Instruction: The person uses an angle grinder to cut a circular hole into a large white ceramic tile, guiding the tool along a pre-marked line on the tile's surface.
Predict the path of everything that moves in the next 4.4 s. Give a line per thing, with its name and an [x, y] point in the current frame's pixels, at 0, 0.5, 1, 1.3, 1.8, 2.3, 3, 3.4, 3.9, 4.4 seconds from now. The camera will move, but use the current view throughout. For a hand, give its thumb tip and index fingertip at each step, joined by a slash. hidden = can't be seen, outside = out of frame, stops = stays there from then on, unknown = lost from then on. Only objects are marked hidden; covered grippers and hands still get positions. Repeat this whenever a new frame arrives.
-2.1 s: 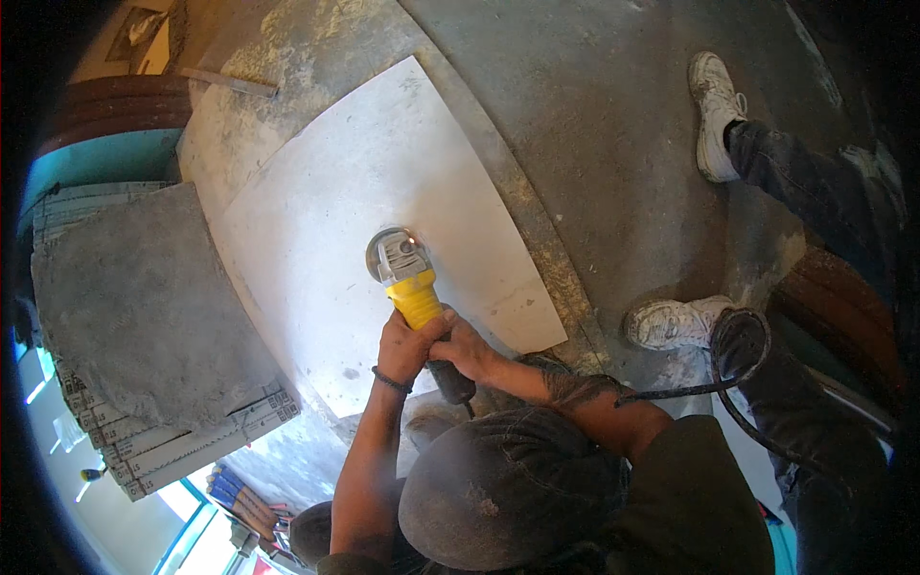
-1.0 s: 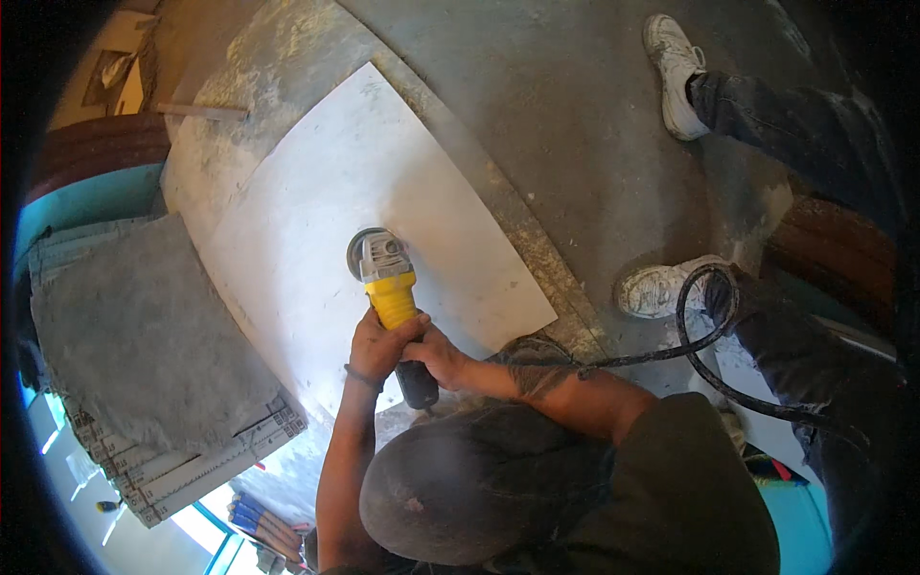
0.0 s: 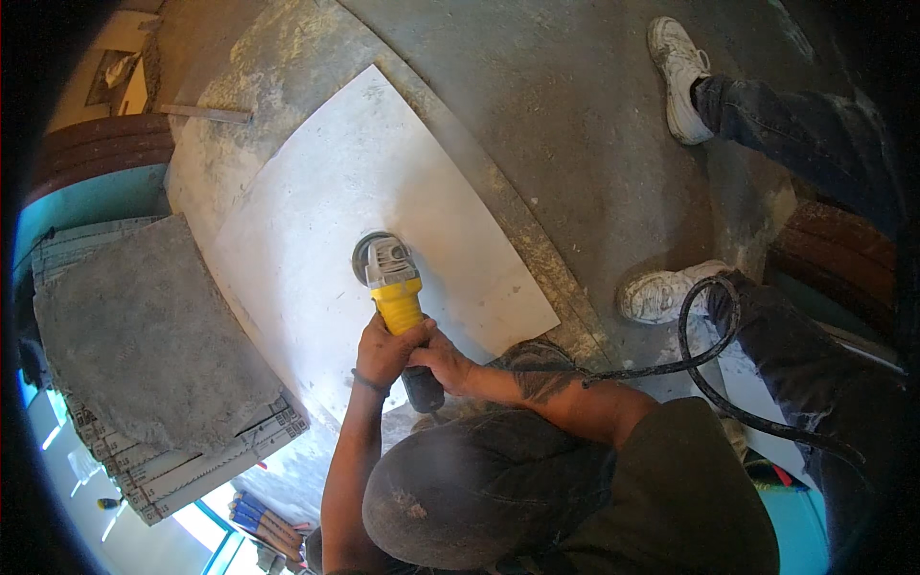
yellow angle grinder: [400, 309] [410, 321] [427, 296] [425, 282] [420, 274] [412, 275] [402, 279] [408, 273] [468, 244] [454, 266]
left hand: [426, 324]/[413, 316] [436, 325]/[427, 318] [443, 291]/[445, 282] [429, 278]/[441, 268] [419, 272]/[430, 252] [402, 270]/[415, 250] [397, 268]/[418, 251] [405, 271]/[424, 252] [494, 244]/[480, 224] [473, 285]/[464, 267]
right hand: [404, 359]/[397, 332] [422, 369]/[421, 314] [452, 335]/[438, 289] [449, 320]/[444, 282] [443, 312]/[441, 279] [431, 306]/[439, 272] [412, 312]/[421, 290] [432, 310]/[435, 279] [492, 295]/[478, 248] [472, 327]/[460, 259]

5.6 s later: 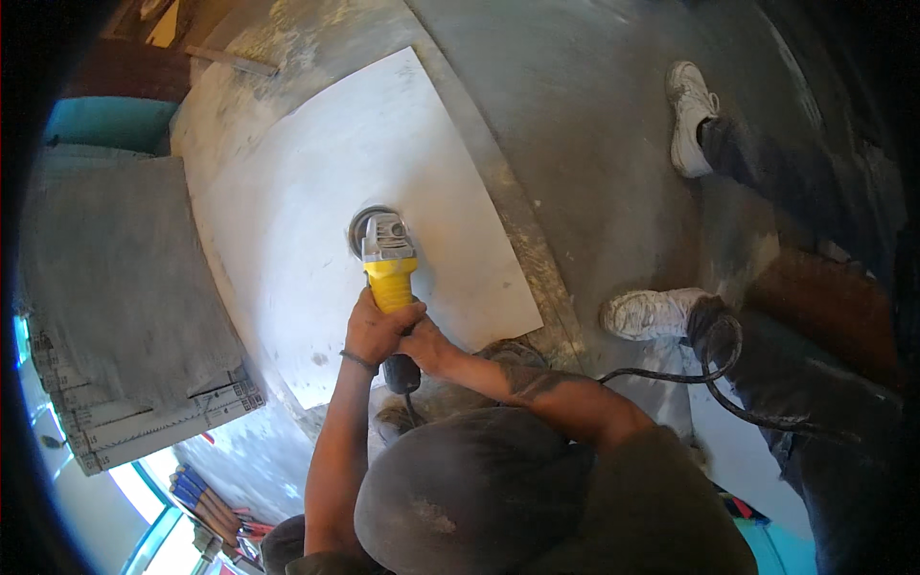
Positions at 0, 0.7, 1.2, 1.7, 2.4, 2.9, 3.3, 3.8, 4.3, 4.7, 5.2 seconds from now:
right hand: [384, 344]/[382, 312] [381, 344]/[382, 307] [382, 346]/[381, 307] [384, 352]/[384, 309] [384, 344]/[393, 304] [379, 339]/[390, 302] [379, 339]/[392, 302] [380, 339]/[390, 302] [380, 338]/[391, 301] [382, 338]/[392, 301] [385, 349]/[405, 297]

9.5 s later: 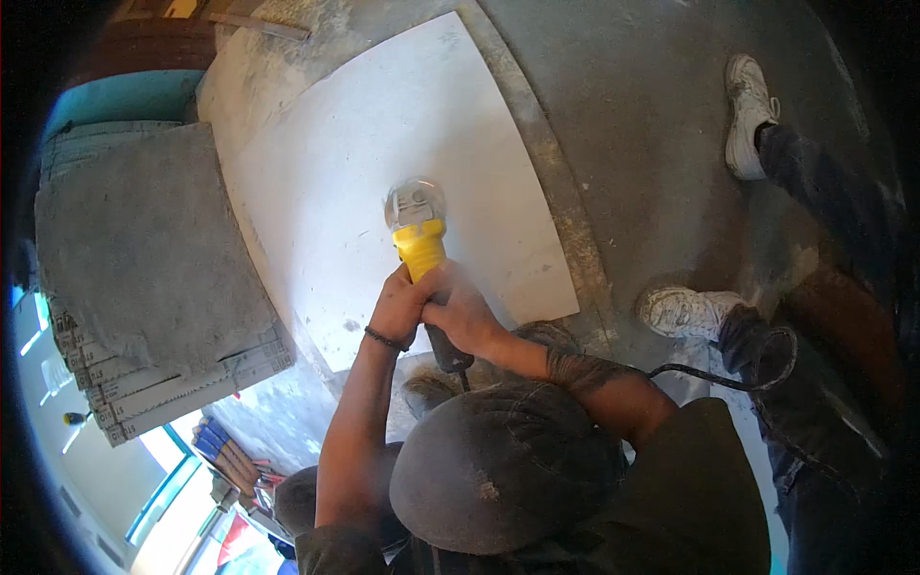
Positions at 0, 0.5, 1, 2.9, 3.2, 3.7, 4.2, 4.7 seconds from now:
yellow angle grinder: [424, 263] [423, 262] [420, 259] [421, 257] [423, 256] [436, 271] [462, 233] [450, 256]
left hand: [437, 266]/[440, 267] [441, 263]/[442, 265] [440, 262]/[441, 264] [443, 259]/[438, 262] [444, 259]/[439, 261] [464, 274]/[460, 267] [483, 244]/[475, 220] [469, 261]/[483, 251]
right hand: [418, 310]/[436, 266] [415, 308]/[433, 267] [414, 306]/[430, 267] [410, 301]/[425, 268] [412, 299]/[426, 266] [453, 319]/[464, 258] [471, 299]/[484, 235] [435, 306]/[460, 266]

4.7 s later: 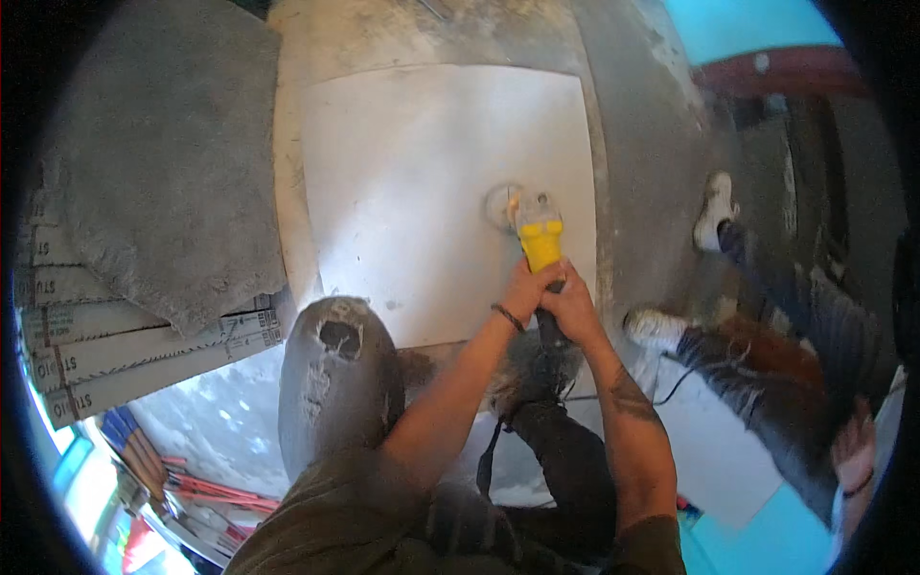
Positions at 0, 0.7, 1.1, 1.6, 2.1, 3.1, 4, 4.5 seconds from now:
yellow angle grinder: [543, 257] [524, 251] [527, 248] [518, 243] [529, 245] [529, 251] stops
left hand: [564, 264]/[559, 260] [545, 249]/[545, 249] [545, 247]/[547, 247] [535, 240]/[539, 245] [543, 240]/[545, 253] [552, 253]/[550, 260] [540, 244]/[541, 249] [538, 249]/[536, 258]
right hand: [534, 293]/[546, 266] [509, 280]/[527, 258] [509, 276]/[530, 255] [496, 270]/[519, 253] [504, 272]/[527, 254] [519, 281]/[528, 264] [505, 271]/[522, 253] [506, 278]/[524, 259]

